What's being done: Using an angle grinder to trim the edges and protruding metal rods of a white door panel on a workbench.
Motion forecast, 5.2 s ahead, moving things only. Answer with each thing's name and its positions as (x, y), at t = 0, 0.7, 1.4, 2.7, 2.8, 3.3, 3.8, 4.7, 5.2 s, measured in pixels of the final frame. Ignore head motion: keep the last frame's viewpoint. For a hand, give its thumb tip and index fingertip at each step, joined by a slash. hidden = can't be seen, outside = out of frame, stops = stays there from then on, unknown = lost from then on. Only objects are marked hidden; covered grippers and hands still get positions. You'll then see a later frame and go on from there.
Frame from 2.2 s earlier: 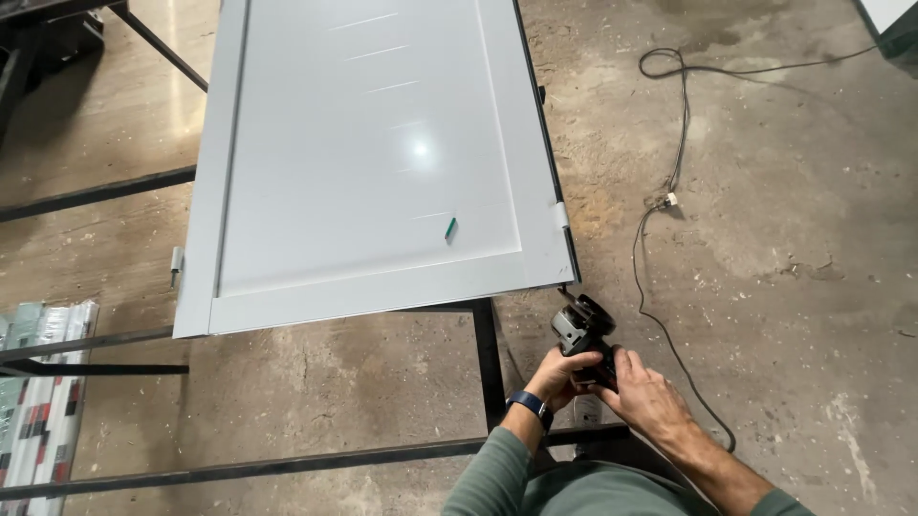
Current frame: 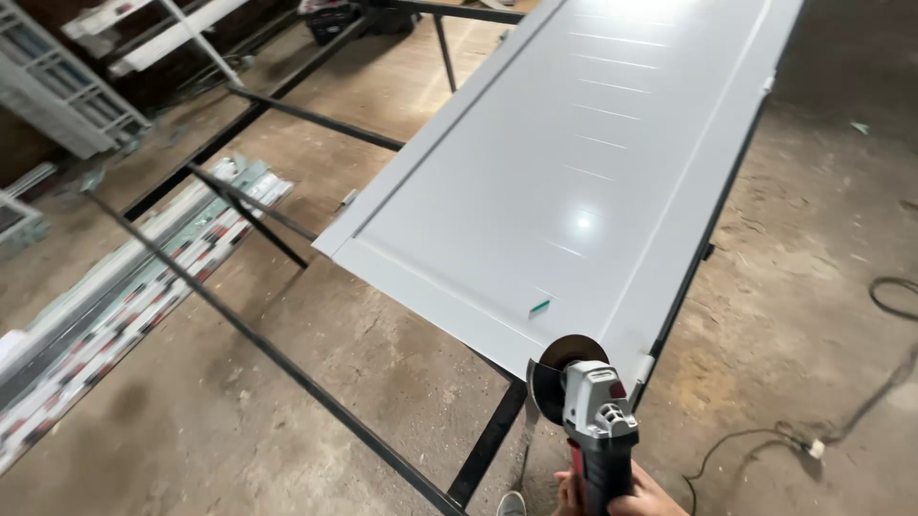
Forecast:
black and red angle grinder: (595, 427) (631, 229) (591, 235) (620, 224) stops
right hand: (617, 497)/(578, 441) (646, 267)/(661, 225) (615, 263)/(607, 231) (686, 263)/(696, 242) (691, 255)/(704, 236) (696, 258)/(704, 237) (689, 254)/(700, 243) (686, 250)/(690, 239) (691, 248)/(691, 240)

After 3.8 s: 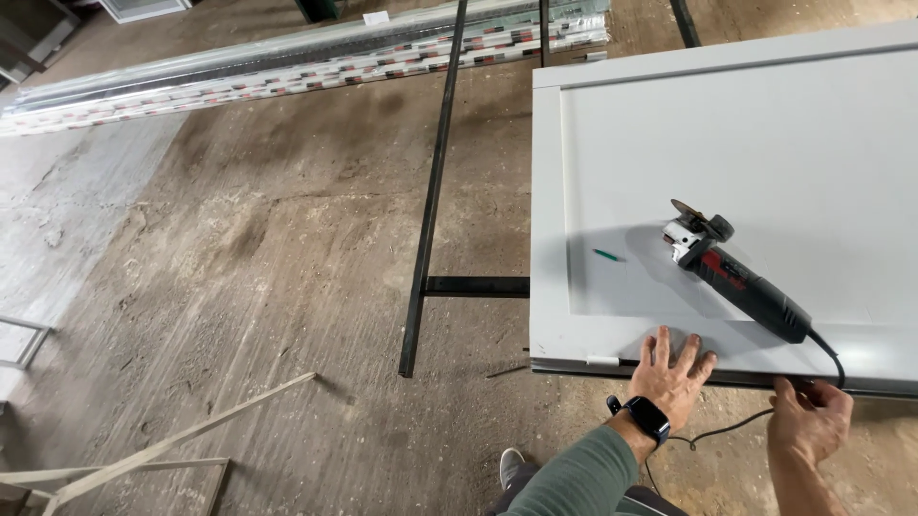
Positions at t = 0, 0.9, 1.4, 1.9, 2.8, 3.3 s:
left hand: (690, 395)/(713, 353) (539, 369)/(527, 350) (531, 367)/(528, 346) (535, 367)/(531, 347) (528, 369)/(503, 340) (553, 351)/(552, 329)
right hand: (778, 380)/(810, 389) (792, 383)/(812, 382) (805, 392)/(819, 389) (791, 391)/(813, 386) (783, 382)/(811, 385) (775, 383)/(797, 385)

